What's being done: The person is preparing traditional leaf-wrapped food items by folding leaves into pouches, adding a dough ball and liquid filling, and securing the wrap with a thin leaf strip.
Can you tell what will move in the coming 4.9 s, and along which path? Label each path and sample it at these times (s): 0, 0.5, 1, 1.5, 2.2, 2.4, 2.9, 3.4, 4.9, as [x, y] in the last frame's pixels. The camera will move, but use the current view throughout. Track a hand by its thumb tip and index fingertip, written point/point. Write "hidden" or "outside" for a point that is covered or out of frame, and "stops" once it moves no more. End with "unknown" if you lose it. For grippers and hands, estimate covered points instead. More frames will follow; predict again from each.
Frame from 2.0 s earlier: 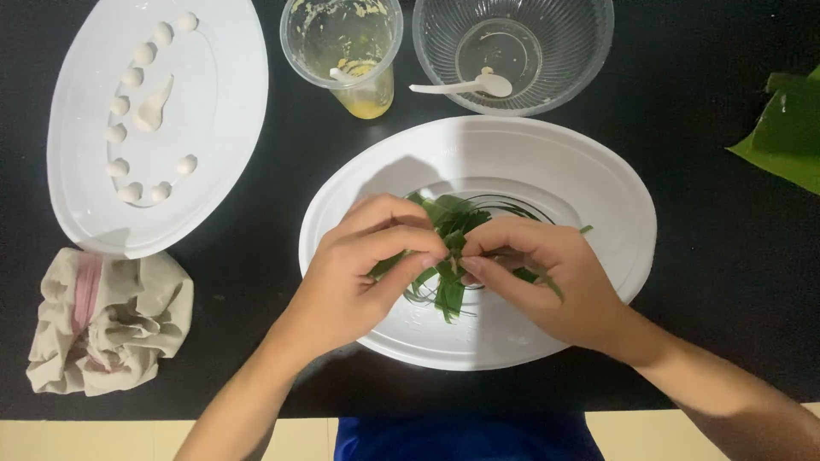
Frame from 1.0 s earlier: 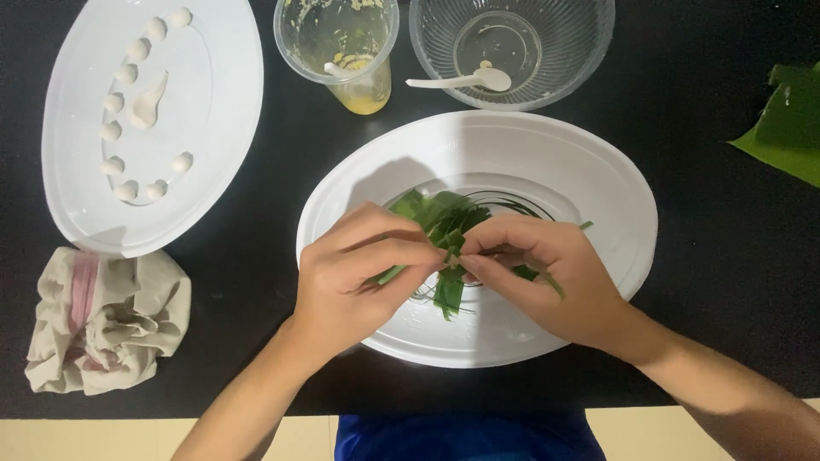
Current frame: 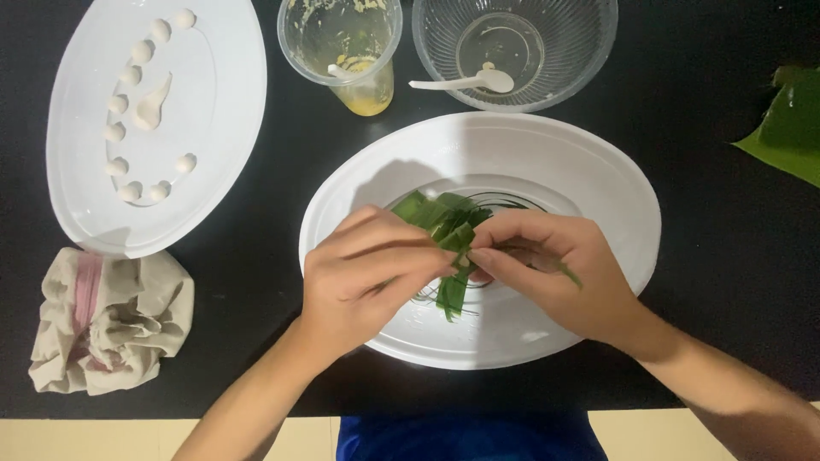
left hand: [441, 258]/[450, 264] [456, 264]/[460, 261] [444, 245]/[447, 233] [447, 253]/[448, 242] [453, 256]/[454, 253] [448, 252]/[449, 255] [443, 249]/[449, 246] [445, 248]/[443, 253] [454, 250]/[452, 239]

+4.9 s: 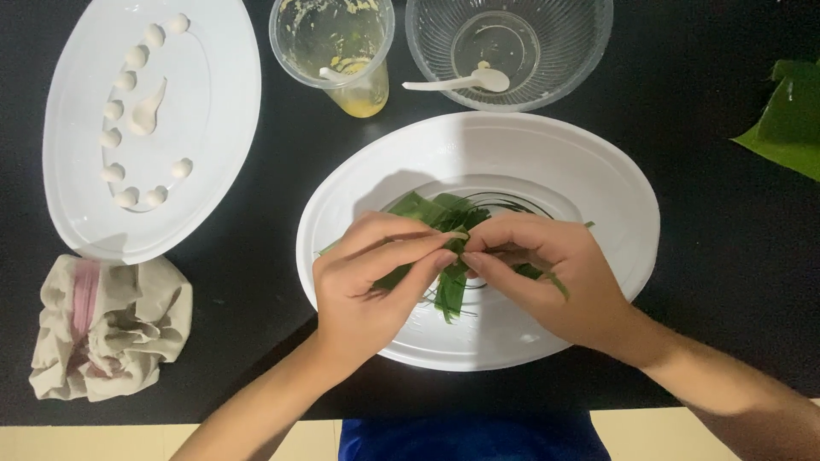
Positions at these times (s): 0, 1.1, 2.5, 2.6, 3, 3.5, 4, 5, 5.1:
tied green leaf parcel: [457, 241] [457, 241] [440, 263] [440, 262] [445, 244] [449, 235] [463, 225] [456, 229] [455, 228]
left hand: [449, 253]/[447, 241] [448, 255]/[448, 247] [431, 245]/[436, 221] [422, 231]/[424, 215] [388, 207]/[391, 199] [381, 207]/[380, 198] [388, 209]/[395, 195] [421, 226]/[437, 212] [420, 225]/[433, 211]
right hand: [471, 258]/[465, 266] [471, 259]/[462, 259] [457, 287]/[446, 281] [459, 285]/[448, 279] [475, 252]/[466, 240] [485, 237]/[475, 226] [497, 217]/[488, 213] [492, 225]/[482, 222] [491, 228]/[482, 220]

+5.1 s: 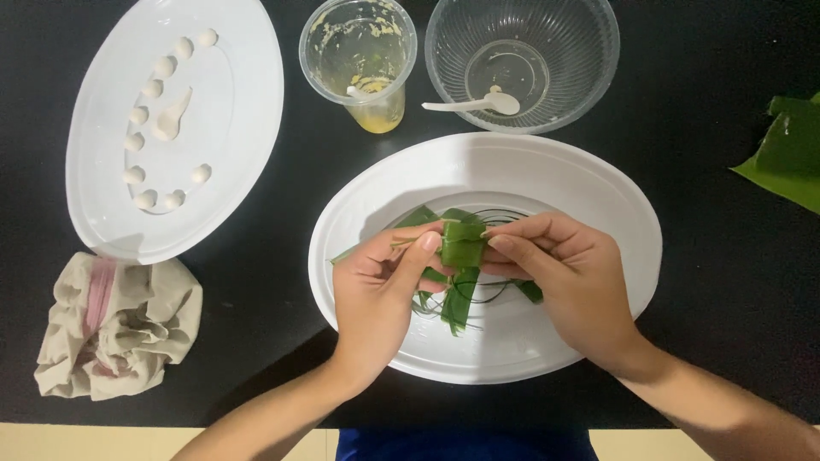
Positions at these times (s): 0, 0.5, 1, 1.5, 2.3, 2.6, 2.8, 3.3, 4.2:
tied green leaf parcel: [464, 243] [482, 227] [527, 218] [514, 192] [257, 177] [184, 167] [329, 213] [588, 276] [627, 253]
tied green leaf parcel: [530, 289] [530, 289] [530, 289] [530, 289] [530, 289] [530, 289] [530, 289] [530, 289] [496, 258]
left hand: [430, 238]/[443, 226] [446, 224]/[461, 211] [520, 214]/[523, 194] [508, 182]/[509, 164] [240, 179]/[233, 166] [151, 173]/[162, 141] [319, 211]/[314, 210] [590, 263]/[584, 211] [472, 235]/[493, 215]
right hand: [498, 244]/[489, 236] [532, 225]/[523, 204] [573, 214]/[556, 184] [581, 268]/[576, 211] [466, 250]/[444, 231] [409, 232]/[397, 239] [439, 276]/[421, 229] [607, 268]/[574, 245] [658, 250]/[643, 237]

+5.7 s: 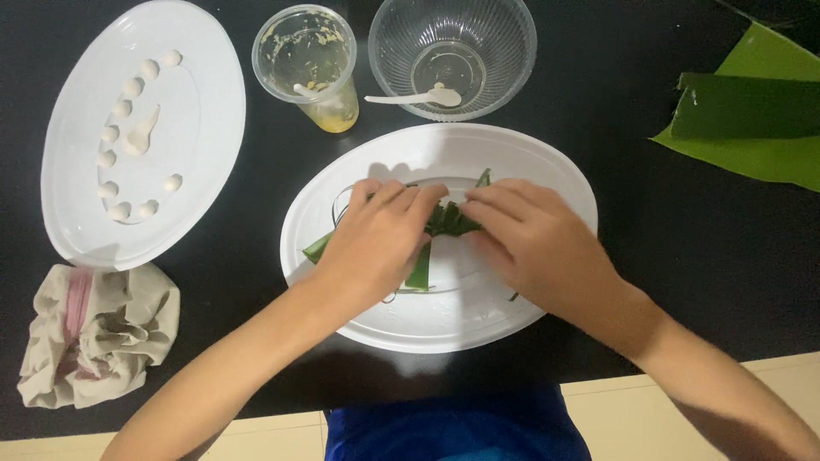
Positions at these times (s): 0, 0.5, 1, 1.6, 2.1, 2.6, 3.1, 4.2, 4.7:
tied green leaf parcel: [479, 218] hidden hidden [500, 227] [494, 230] [490, 219] [492, 221] stops
bunch of leaf pieces and thin strips: [387, 246] [391, 236] [372, 228] [369, 222] [355, 227] stops
left hand: [411, 226]/[438, 195] [395, 233]/[410, 198] [422, 248]/[432, 217] [412, 252]/[429, 241] [422, 244]/[429, 227] [421, 209]/[458, 198] [440, 231]/[459, 176] [445, 225]/[465, 172] [412, 209]/[427, 162]
right hand: [471, 238]/[463, 206] [472, 236]/[456, 222] [476, 228]/[460, 205] [493, 206]/[474, 200] [483, 205]/[460, 188] [475, 227]/[472, 200] [477, 231]/[474, 199] [475, 227]/[472, 203] [479, 223]/[470, 197]

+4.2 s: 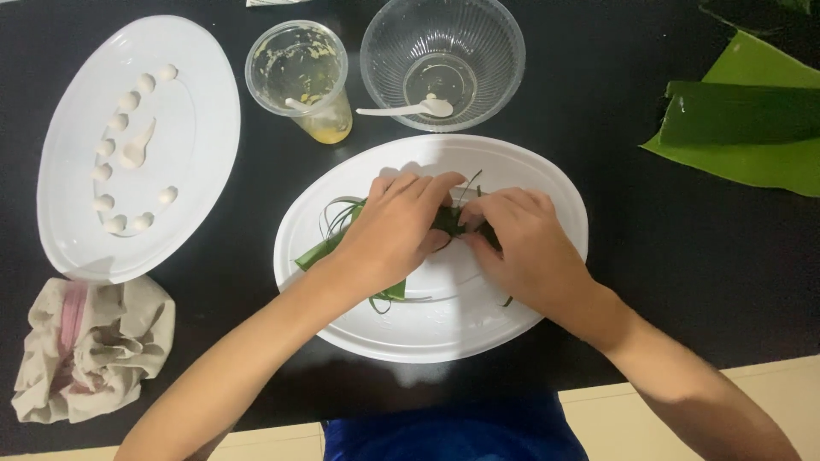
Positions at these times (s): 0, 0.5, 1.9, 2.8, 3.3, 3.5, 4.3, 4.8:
bunch of leaf pieces and thin strips: [356, 246] [356, 246] [368, 251] [503, 177] [697, 147] [693, 167] stops
left hand: [440, 236]/[458, 183] [406, 221]/[420, 175] [372, 246]/[368, 218] [549, 155]/[515, 149] [708, 132]/[689, 99] [702, 136]/[684, 122] [290, 216]/[281, 191] [258, 205]/[251, 184]
right hand: [470, 237]/[466, 213] [473, 234]/[464, 208] [447, 290]/[441, 274] [563, 209]/[487, 178] [771, 179]/[734, 171] [737, 186]/[734, 169] [714, 162]/[709, 148] [652, 173]/[634, 134]

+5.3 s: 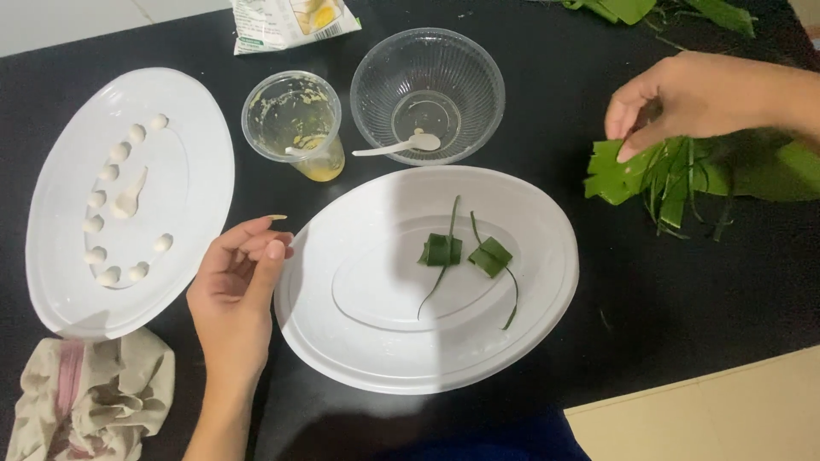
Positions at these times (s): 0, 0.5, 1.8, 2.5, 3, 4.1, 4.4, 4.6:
rectangular green leaf piece: [615, 164] [659, 54] [525, 181] [519, 188] [503, 204] [472, 253] [459, 249] [473, 243]
long white plastic spoon: [402, 146] [402, 146] [426, 133] [451, 105] [436, 98] [400, 188] [455, 223] [491, 235]
left hand: [275, 244]/[268, 224] [303, 251]/[298, 225] [422, 121]/[424, 121] [435, 64]/[436, 81] [372, 76]/[384, 70] [320, 193]/[319, 177] [374, 218]/[377, 197] [415, 228]/[423, 212]
right hand: [621, 157]/[620, 148] [674, 35]/[680, 44] [530, 189]/[506, 161] [526, 189]/[501, 173] [505, 207]/[482, 182] [487, 257]/[464, 207] [487, 244]/[473, 185] [497, 237]/[484, 175]

